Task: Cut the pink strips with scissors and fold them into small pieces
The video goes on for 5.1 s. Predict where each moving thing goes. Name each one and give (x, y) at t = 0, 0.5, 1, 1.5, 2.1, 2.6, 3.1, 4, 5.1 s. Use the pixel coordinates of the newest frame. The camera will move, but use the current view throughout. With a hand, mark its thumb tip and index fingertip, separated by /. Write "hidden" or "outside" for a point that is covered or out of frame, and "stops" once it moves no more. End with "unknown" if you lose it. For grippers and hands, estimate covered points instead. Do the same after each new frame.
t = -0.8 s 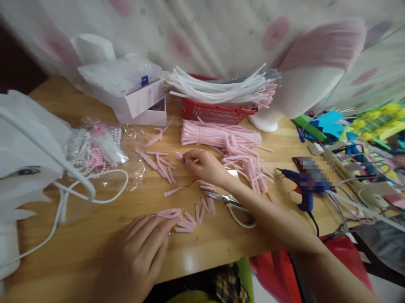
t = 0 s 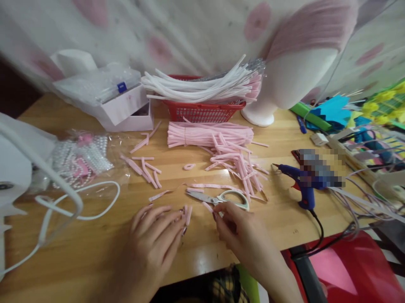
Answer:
folded pink pipe cleaner piece: (209, 209) (212, 236) (185, 232) (177, 237) (174, 233) (176, 233) (182, 226) (192, 214) (207, 222)
left hand: (176, 227)/(189, 220) (206, 232)/(212, 240) (175, 234)/(179, 234) (169, 240)/(172, 242) (166, 239)/(169, 237) (168, 238)/(172, 237) (170, 225)/(178, 220) (179, 210)/(179, 207) (193, 221)/(195, 210)
right hand: (216, 215)/(212, 217) (218, 245)/(211, 241) (200, 197)/(198, 199) (203, 196)/(199, 202) (218, 197)/(214, 202) (349, 226)/(345, 247) unknown

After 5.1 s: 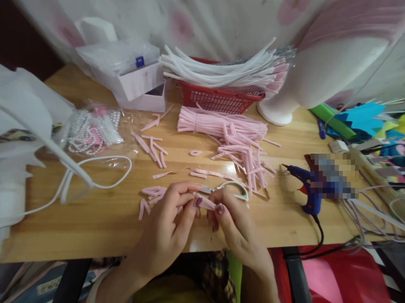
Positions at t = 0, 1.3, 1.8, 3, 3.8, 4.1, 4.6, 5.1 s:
folded pink pipe cleaner piece: (208, 204) (197, 218) (199, 218) (193, 209) (204, 198) (199, 197) (200, 195) (199, 203)
left hand: (194, 200)/(197, 191) (185, 214)/(191, 221) (188, 221)/(190, 225) (191, 212)/(185, 220) (193, 199)/(193, 212) (195, 197)/(188, 208) (193, 193)/(196, 203) (191, 203)/(193, 217)
right hand: (216, 204)/(212, 212) (199, 223)/(211, 232) (202, 222)/(216, 229) (197, 218)/(201, 231) (208, 200)/(212, 209) (203, 199)/(208, 211) (203, 196)/(207, 210) (203, 210)/(208, 224)

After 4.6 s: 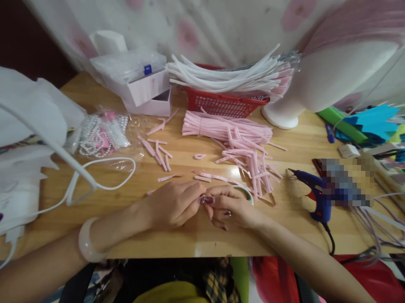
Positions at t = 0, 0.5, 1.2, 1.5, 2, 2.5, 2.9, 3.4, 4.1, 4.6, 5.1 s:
folded pink pipe cleaner piece: (204, 199) (204, 207) (198, 228) (199, 231) (204, 190) (204, 189) (202, 183) (206, 176) (208, 173) (205, 178) (206, 176)
left hand: (197, 197)/(200, 207) (195, 207)/(197, 221) (190, 225)/(188, 245) (193, 227)/(185, 247) (194, 189)/(194, 202) (201, 189)/(196, 203) (203, 178)/(196, 191) (204, 174)/(198, 186) (205, 177)/(205, 185) (198, 186)/(195, 199) (202, 180)/(204, 191)
right hand: (207, 200)/(211, 214) (207, 214)/(213, 229) (202, 227)/(209, 244) (200, 233)/(209, 250) (208, 194)/(213, 204) (208, 196)/(214, 209) (207, 188)/(206, 198) (210, 173)/(210, 181) (208, 174)/(207, 177) (200, 187)/(208, 188) (210, 179)/(211, 179)

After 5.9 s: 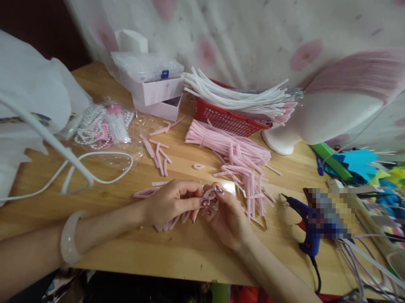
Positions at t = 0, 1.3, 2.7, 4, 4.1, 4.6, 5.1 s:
folded pink pipe cleaner piece: (210, 194) (213, 186) (200, 175) (200, 167) stops
left hand: (207, 203)/(197, 211) (204, 193)/(205, 203) (194, 179)/(192, 187) (186, 212)/(182, 212) (182, 210)/(182, 215) (205, 191)/(215, 190) (202, 194)/(208, 197)
right hand: (215, 189)/(214, 199) (214, 189)/(211, 191) (226, 187)/(226, 198) (235, 190)/(230, 222) (238, 188)/(231, 222) (211, 191)/(206, 206) (211, 196)/(207, 210)

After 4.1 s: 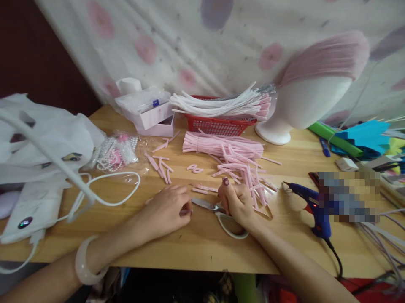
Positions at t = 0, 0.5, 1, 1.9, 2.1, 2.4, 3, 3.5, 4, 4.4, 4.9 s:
folded pink pipe cleaner piece: hidden (206, 189) (202, 190) (206, 202) (207, 203) (206, 201) (207, 203) (203, 205) (203, 197) (206, 204) (202, 205)
left hand: (187, 209)/(187, 214) (202, 188)/(210, 186) (197, 190)/(203, 193) (201, 203)/(198, 210) (199, 202)/(197, 211) (199, 201)/(199, 206) (201, 204)/(199, 211) (197, 203)/(191, 216) (199, 194)/(198, 205) (200, 202)/(203, 212) (198, 205)/(198, 217)
right hand: (225, 180)/(229, 212) (206, 187)/(206, 201) (204, 191)/(206, 204) (212, 206)/(213, 211) (212, 205)/(215, 211) (210, 204)/(213, 211) (213, 206)/(217, 212) (205, 206)/(208, 217) (205, 200)/(210, 214) (209, 208)/(210, 216) (206, 207)/(209, 219)

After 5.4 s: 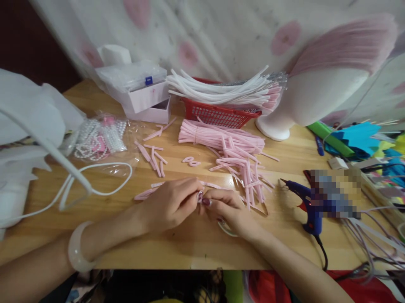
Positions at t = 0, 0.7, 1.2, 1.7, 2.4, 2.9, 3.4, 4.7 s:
folded pink pipe cleaner piece: (201, 199) (198, 198) (203, 206) (201, 202) (206, 187) (207, 188) (209, 191) (207, 188)
left hand: (197, 195)/(197, 207) (199, 196)/(193, 208) (197, 206)/(193, 220) (204, 199)/(192, 213) (206, 193)/(205, 203) (206, 194)/(206, 201) (206, 196)/(208, 204) (202, 196)/(200, 205)
right hand: (203, 203)/(206, 218) (201, 204)/(208, 218) (205, 209)/(208, 219) (204, 207)/(208, 223) (209, 184)/(213, 191) (212, 185)/(213, 189) (213, 184)/(212, 195) (227, 177)/(224, 190)

